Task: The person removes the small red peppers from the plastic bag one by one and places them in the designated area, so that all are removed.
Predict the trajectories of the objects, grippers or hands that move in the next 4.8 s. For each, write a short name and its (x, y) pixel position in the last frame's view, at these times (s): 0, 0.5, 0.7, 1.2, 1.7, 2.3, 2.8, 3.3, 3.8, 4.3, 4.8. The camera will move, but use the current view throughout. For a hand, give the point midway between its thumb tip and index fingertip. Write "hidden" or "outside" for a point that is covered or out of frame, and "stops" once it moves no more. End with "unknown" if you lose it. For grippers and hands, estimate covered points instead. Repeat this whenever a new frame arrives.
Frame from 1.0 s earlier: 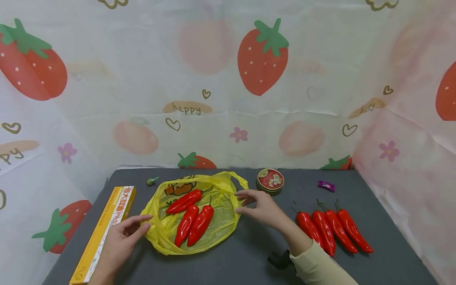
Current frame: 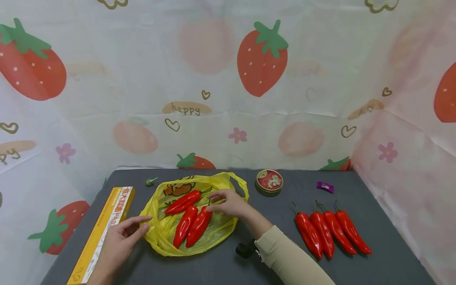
red pepper: (199, 226) (200, 225) (199, 227) (203, 221) (224, 219) (236, 217) (256, 217) (279, 223) (293, 230) (300, 235) (299, 235)
right hand: (206, 199) (201, 207) (202, 209) (206, 200) (217, 194) (227, 196) (246, 196) (265, 201) (277, 207) (281, 215) (281, 216)

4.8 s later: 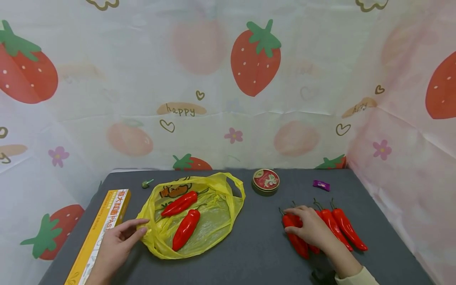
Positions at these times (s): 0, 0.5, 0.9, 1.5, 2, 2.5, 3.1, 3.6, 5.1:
red pepper: (186, 230) (186, 230) (186, 230) (186, 230) (186, 230) (186, 230) (185, 230) (188, 230) (230, 219)
right hand: (277, 215) (272, 206) (255, 199) (229, 198) (208, 198) (198, 203) (190, 209) (194, 209) (222, 197)

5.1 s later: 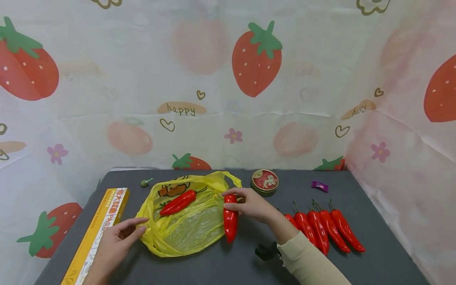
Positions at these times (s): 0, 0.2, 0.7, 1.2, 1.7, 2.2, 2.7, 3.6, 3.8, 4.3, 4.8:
red pepper: (230, 218) (238, 217) (256, 223) (275, 227) (284, 233) (283, 236) (279, 231) stops
right hand: (221, 196) (228, 197) (244, 201) (260, 205) (266, 213) (264, 219) (257, 207) (217, 194) (210, 193) (196, 191) (184, 190)

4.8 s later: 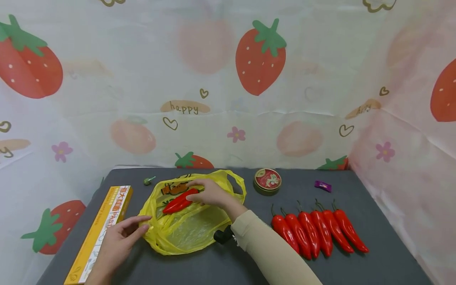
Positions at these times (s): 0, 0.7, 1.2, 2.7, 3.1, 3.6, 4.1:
red pepper: (181, 202) (177, 203) (184, 204) (226, 201) (242, 208) (266, 231) (269, 237)
right hand: (187, 188) (185, 192) (194, 189) (223, 181) (236, 187) (252, 207) (256, 213)

